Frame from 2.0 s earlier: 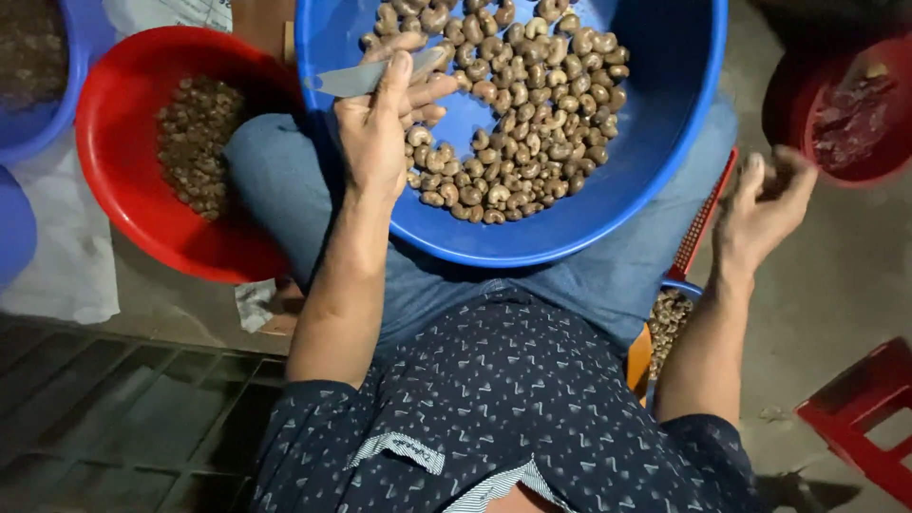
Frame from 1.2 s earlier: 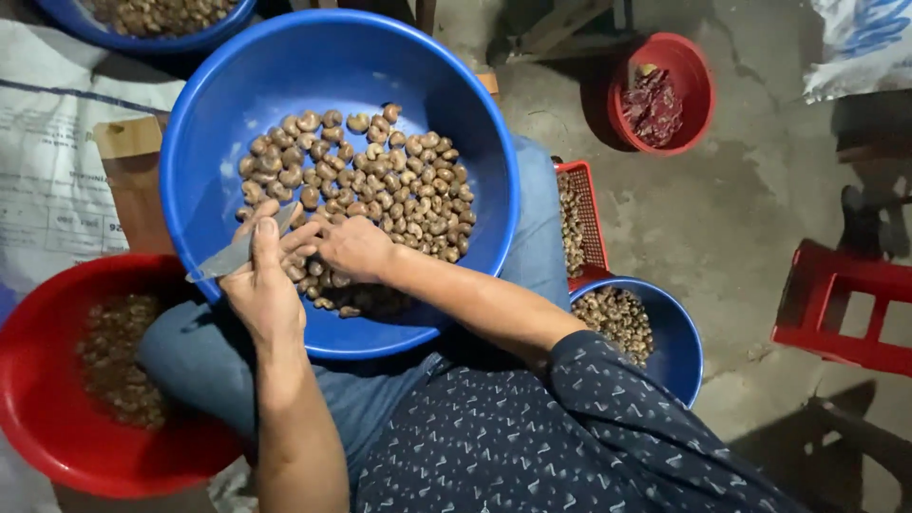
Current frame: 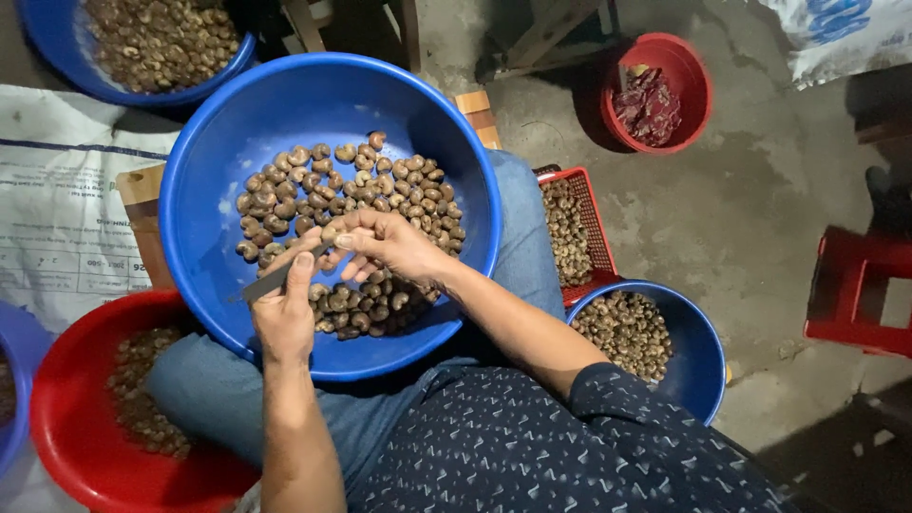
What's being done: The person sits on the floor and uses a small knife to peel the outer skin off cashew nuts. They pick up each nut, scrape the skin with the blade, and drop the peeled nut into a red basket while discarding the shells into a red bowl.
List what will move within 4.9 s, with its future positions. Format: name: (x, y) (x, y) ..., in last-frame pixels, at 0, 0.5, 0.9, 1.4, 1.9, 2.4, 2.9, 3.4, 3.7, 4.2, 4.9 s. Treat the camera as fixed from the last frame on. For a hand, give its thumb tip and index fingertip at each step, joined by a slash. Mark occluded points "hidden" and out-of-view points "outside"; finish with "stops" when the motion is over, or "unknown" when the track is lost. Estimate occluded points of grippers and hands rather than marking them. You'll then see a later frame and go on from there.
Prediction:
small knife: (281, 275) (284, 272) (280, 272) (279, 274) (277, 269) (250, 281) (246, 271) (263, 276) (266, 275) (294, 275) (278, 279)
cashew nut: (329, 235) (325, 235) (328, 234) (321, 239) (323, 230) (572, 176) hidden hidden hidden hidden hidden
left hand: (297, 257)/(308, 240) (301, 254)/(308, 239) (298, 252)/(306, 235) (308, 253)/(313, 236) (294, 249)/(303, 233) (267, 259)/(271, 244) (264, 248)/(270, 233) (280, 249)/(289, 240) (283, 252)/(291, 242) (317, 251)/(323, 242) (300, 255)/(306, 244)
right hand: (344, 238)/(332, 226) (342, 237)/(337, 232) (343, 232)/(331, 217) (338, 234)/(319, 224) (345, 225)/(329, 224) (565, 183)/(565, 178) (368, 274)/(332, 263) (329, 306)/(322, 284) (351, 293)/(330, 272) (336, 248)/(326, 223) (333, 250)/(321, 229)

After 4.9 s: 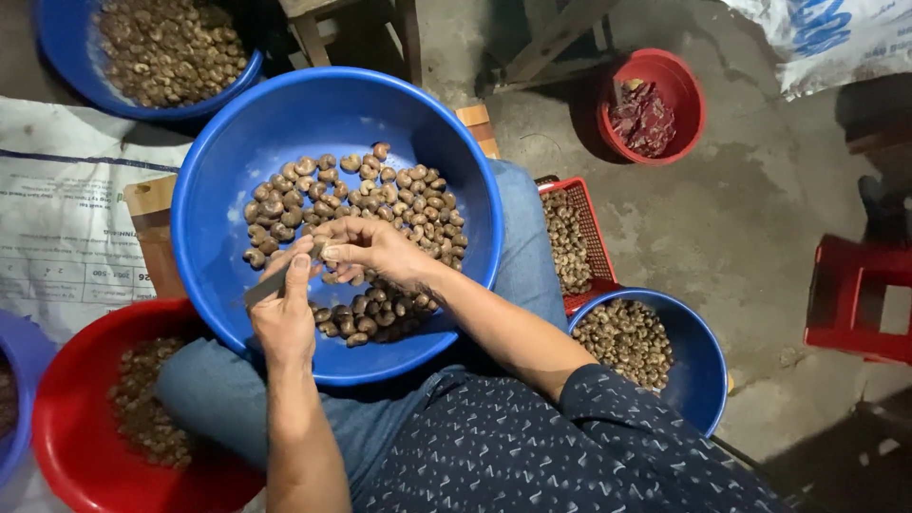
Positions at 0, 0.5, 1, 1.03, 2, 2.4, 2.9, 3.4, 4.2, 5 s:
small knife: (276, 281) (275, 283) (272, 281) (271, 280) (274, 283) (282, 277) (284, 279) (280, 281) (234, 295) (235, 291)
cashew nut: (319, 247) (319, 248) (319, 250) (319, 250) (318, 253) (320, 243) (321, 244) (322, 242) (585, 206) hidden
left hand: (298, 257)/(303, 246) (295, 260)/(302, 247) (294, 259)/(303, 246) (292, 260)/(300, 247) (297, 259)/(302, 246) (304, 257)/(306, 244) (306, 260)/(307, 246) (302, 253)/(307, 242) (248, 270)/(255, 255) (249, 268)/(248, 251)
right hand: (330, 252)/(319, 233) (328, 258)/(320, 233) (326, 261)/(321, 238) (326, 261)/(322, 238) (327, 254)/(333, 243) (331, 241)/(333, 251) (330, 249)/(321, 237) (327, 260)/(323, 226) (568, 205)/(575, 197) (323, 256)/(306, 233)

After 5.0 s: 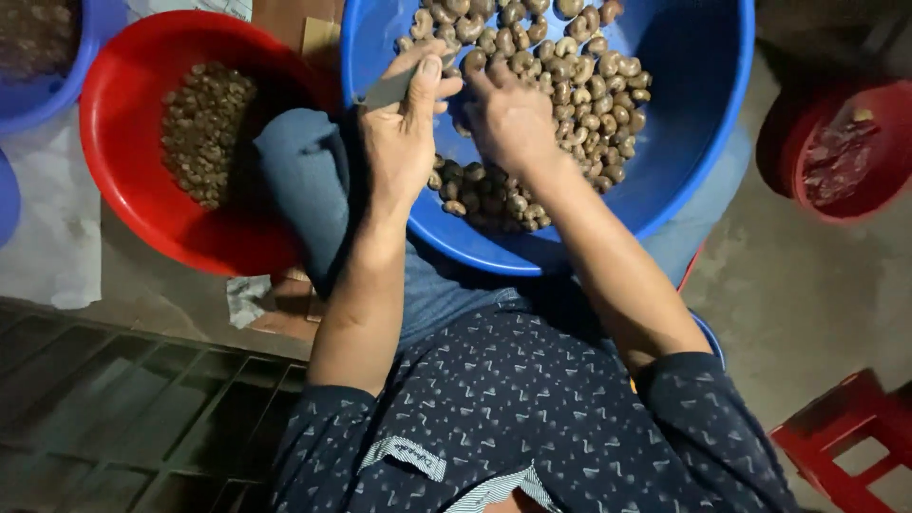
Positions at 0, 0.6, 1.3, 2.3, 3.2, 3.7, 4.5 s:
small knife: (399, 86) (443, 91) (445, 104) (440, 105) (451, 103) (432, 88) (368, 77)
cashew nut: hidden (497, 84) (499, 93) (495, 98) (503, 100) (817, 158) hidden
left hand: (434, 70)/(438, 46) (479, 75)/(489, 66) (478, 91)/(494, 77) (483, 97)/(492, 85) (488, 92)/(499, 77) (467, 74)/(471, 63) (411, 59)/(415, 34)
right hand: (474, 101)/(475, 64) (519, 90)/(507, 73) (513, 99)/(509, 80) (512, 110)/(502, 75) (515, 109)/(503, 81) (818, 163)/(822, 145) (561, 185)/(533, 134)

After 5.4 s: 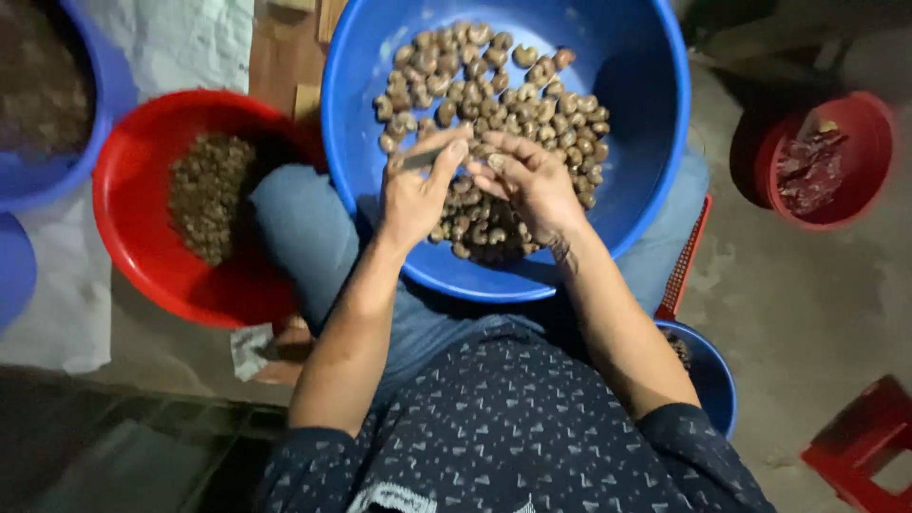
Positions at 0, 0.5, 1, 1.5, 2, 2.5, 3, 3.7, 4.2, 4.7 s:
small knife: (428, 157) (431, 164) (419, 161) (414, 154) (424, 142) (421, 149) (431, 166) (445, 170) (422, 159) hidden
left hand: (461, 146)/(472, 133) (471, 153)/(477, 139) (457, 157)/(466, 149) (450, 141)/(451, 127) (456, 136)/(458, 119) (457, 141)/(462, 131) (467, 156)/(477, 148) (480, 167)/(482, 162) (448, 154)/(452, 149) (548, 188)/(558, 142)
right hand: (495, 160)/(487, 137) (480, 163)/(477, 139) (487, 156)/(478, 138) (743, 209)/(745, 198) (659, 192)/(665, 170) (467, 200)/(466, 185) (492, 168)/(477, 164) (733, 224)/(730, 222) (727, 230)/(736, 215) (544, 224)/(539, 226)

